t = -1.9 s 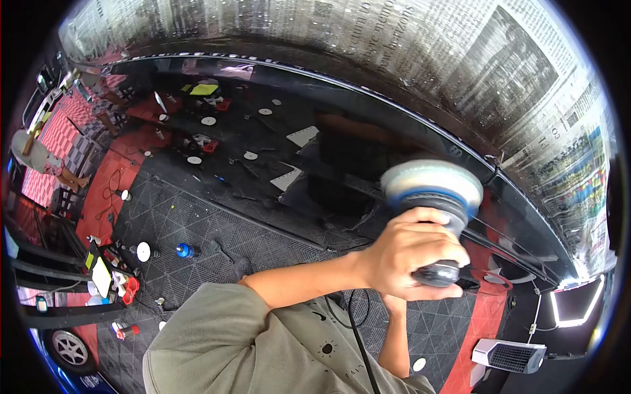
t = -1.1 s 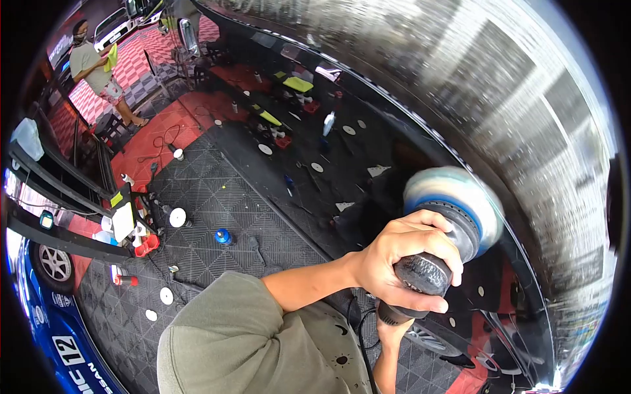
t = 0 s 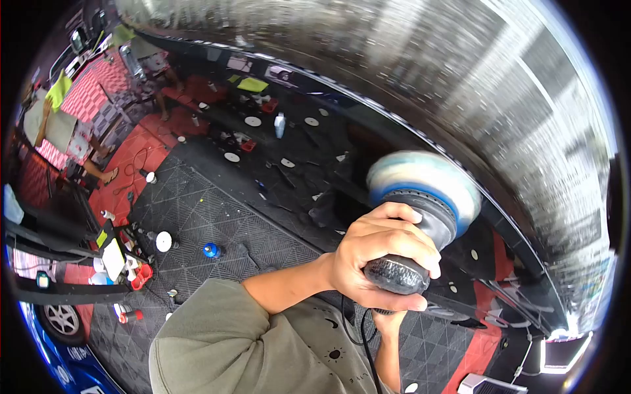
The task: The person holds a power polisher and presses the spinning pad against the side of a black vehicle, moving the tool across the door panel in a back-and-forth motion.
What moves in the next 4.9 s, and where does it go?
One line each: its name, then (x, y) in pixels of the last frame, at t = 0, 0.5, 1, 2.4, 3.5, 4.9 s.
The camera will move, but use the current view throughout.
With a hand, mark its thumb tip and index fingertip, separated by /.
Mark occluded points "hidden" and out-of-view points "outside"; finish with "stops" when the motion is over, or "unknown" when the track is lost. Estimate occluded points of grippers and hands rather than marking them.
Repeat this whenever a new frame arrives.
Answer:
black power polisher with white pad: (414, 227) (474, 273) (493, 291) (348, 199) (416, 252) (438, 266)
left hand: (416, 303)/(428, 259) (493, 338)/(504, 318) (507, 345)/(517, 329) (315, 256)/(308, 210) (424, 311)/(429, 282) (441, 330)/(447, 307)
right hand: (364, 298)/(401, 274) (412, 316)/(437, 296) (423, 322)/(441, 307) (344, 275)/(374, 252) (392, 303)/(423, 282) (403, 308)/(433, 290)

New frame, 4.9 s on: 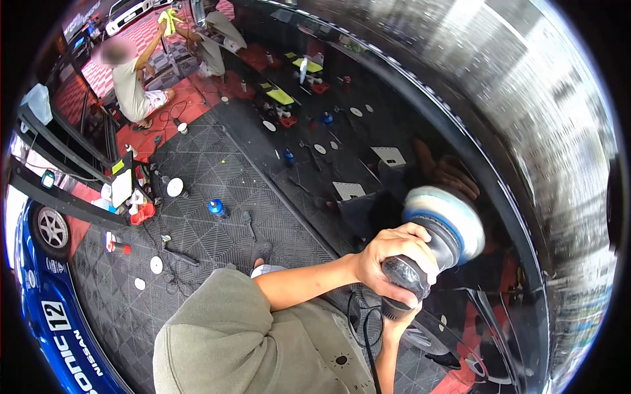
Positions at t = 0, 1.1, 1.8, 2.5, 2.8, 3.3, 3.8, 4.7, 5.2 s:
black power polisher with white pad: (427, 251) (341, 159) (441, 271) (455, 274) (424, 228) (349, 147) (374, 181) (484, 301) (454, 246)
left hand: (412, 305)/(425, 271) (286, 160)/(297, 124) (440, 324)/(452, 296) (456, 333)/(470, 307) (411, 274)/(423, 236) (303, 152)/(310, 115) (348, 204)/(355, 156) (488, 360)/(506, 338) (457, 310)/(473, 278)
right hand: (380, 301)/(417, 291) (332, 245)/(369, 225) (397, 314)/(429, 303) (393, 316)/(419, 307) (370, 289)/(404, 277) (331, 242)/(367, 218) (349, 259)/(388, 242) (400, 322)/(419, 313) (379, 297)/(403, 287)

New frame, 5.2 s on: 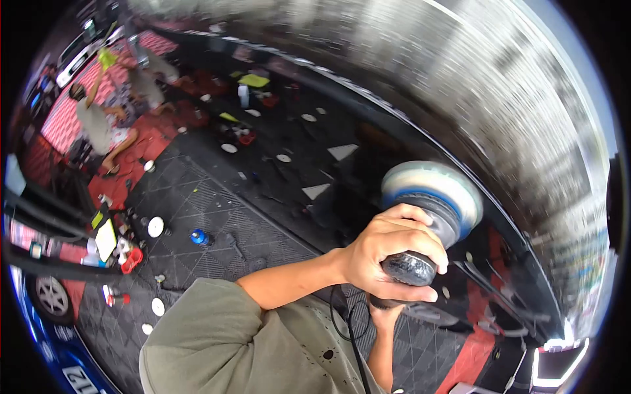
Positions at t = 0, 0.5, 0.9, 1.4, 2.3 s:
black power polisher with white pad: (424, 229) (330, 166) (277, 136) (305, 145) (445, 238)
left hand: (431, 295)/(437, 264) (283, 194)/(279, 149) (207, 141)/(215, 104) (239, 161)/(238, 116) (473, 307)/(489, 273)
right hand: (369, 290)/(389, 275) (327, 266)/(359, 237) (303, 249)/(330, 213) (313, 256)/(345, 226) (391, 304)/(426, 283)

